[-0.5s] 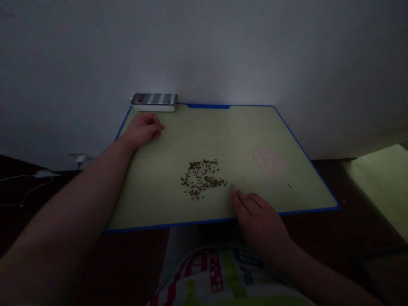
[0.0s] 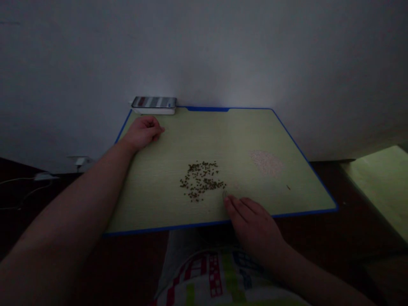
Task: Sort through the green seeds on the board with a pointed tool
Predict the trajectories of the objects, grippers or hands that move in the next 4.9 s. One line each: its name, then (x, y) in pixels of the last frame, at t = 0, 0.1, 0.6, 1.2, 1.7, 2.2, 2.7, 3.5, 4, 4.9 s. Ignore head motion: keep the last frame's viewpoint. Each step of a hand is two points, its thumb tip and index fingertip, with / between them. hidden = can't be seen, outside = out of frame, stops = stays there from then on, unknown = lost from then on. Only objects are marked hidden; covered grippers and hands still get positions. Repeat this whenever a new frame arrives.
clear plastic pointed tool: (226, 195) (230, 191) (249, 167) (240, 183) (246, 158) (215, 205) (239, 191) (247, 178) (244, 171) (240, 183)
right hand: (241, 214)/(225, 200) (243, 207)/(228, 194) (257, 179)/(246, 171) (252, 198)/(239, 188) (255, 171)/(242, 162) (228, 219)/(215, 210) (248, 207)/(236, 196) (257, 194)/(245, 185) (254, 183)/(242, 177) (251, 197)/(239, 190)

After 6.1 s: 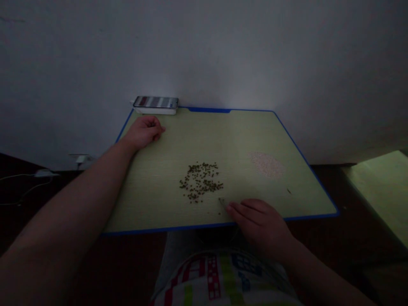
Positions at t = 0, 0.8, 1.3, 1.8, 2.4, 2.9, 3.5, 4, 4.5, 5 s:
clear plastic pointed tool: (224, 204) (248, 176) (223, 206) (240, 176) (225, 195) (221, 200) (244, 170) (236, 181) (230, 177) (224, 176)
right hand: (241, 216)/(226, 211) (258, 188)/(248, 179) (237, 219)/(223, 211) (248, 187)/(239, 181) (239, 208)/(226, 201) (234, 211)/(221, 205) (251, 181)/(242, 173) (245, 194)/(234, 186) (240, 188)/(227, 180) (236, 185)/(224, 179)

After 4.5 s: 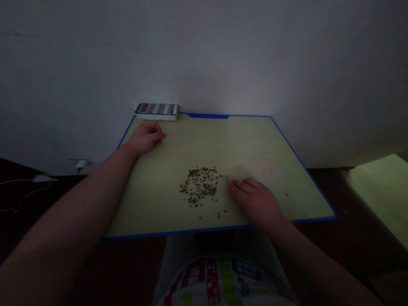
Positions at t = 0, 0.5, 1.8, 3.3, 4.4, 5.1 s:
clear plastic pointed tool: (229, 181) (223, 180) (229, 207) (218, 205) (219, 201) (215, 190)
right hand: (239, 191)/(226, 184) (235, 189)/(223, 183) (245, 218)/(231, 213) (229, 222)/(215, 213) (232, 213)/(218, 205) (229, 201)/(217, 195)

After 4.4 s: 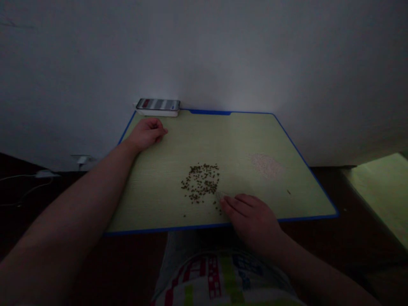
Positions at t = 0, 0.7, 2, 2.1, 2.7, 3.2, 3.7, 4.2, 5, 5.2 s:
clear plastic pointed tool: (220, 197) (216, 187) (235, 182) (239, 178) (235, 124) (213, 152) (215, 158) (227, 188) (232, 200) (228, 204)
right hand: (233, 210)/(219, 202) (231, 198)/(219, 192) (247, 194)/(235, 188) (248, 190)/(236, 184) (241, 129)/(235, 125) (220, 151)/(214, 149) (223, 159)/(216, 155) (237, 190)/(230, 188) (245, 208)/(234, 204) (242, 214)/(230, 209)

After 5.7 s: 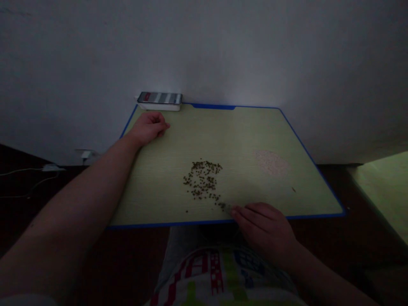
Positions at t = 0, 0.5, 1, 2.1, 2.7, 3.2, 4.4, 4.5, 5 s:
clear plastic pointed tool: (229, 210) (232, 210) (224, 203) (226, 199) (230, 207) (224, 204) (228, 182) (236, 173) (220, 203)
right hand: (244, 219)/(230, 215) (244, 221)/(232, 217) (239, 218)/(225, 212) (239, 209)/(229, 205) (242, 215)/(231, 211) (236, 217)/(226, 212) (239, 192)/(228, 186) (243, 185)/(234, 180) (234, 213)/(221, 209)

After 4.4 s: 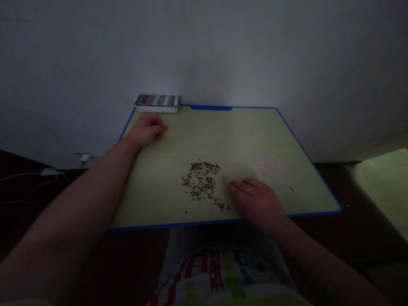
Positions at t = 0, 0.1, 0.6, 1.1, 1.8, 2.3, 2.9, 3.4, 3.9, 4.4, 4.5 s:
clear plastic pointed tool: (227, 182) (234, 173) (219, 203) (211, 205) (211, 206) (213, 213) (218, 201) (210, 211) (213, 206) (202, 206) (201, 205)
right hand: (237, 191)/(227, 186) (242, 185)/(232, 180) (233, 213)/(220, 209) (224, 218)/(214, 212) (223, 219)/(214, 213) (226, 228)/(216, 221) (232, 214)/(222, 210) (221, 223)/(211, 219) (227, 213)/(216, 211) (215, 213)/(203, 210) (216, 212)/(203, 210)

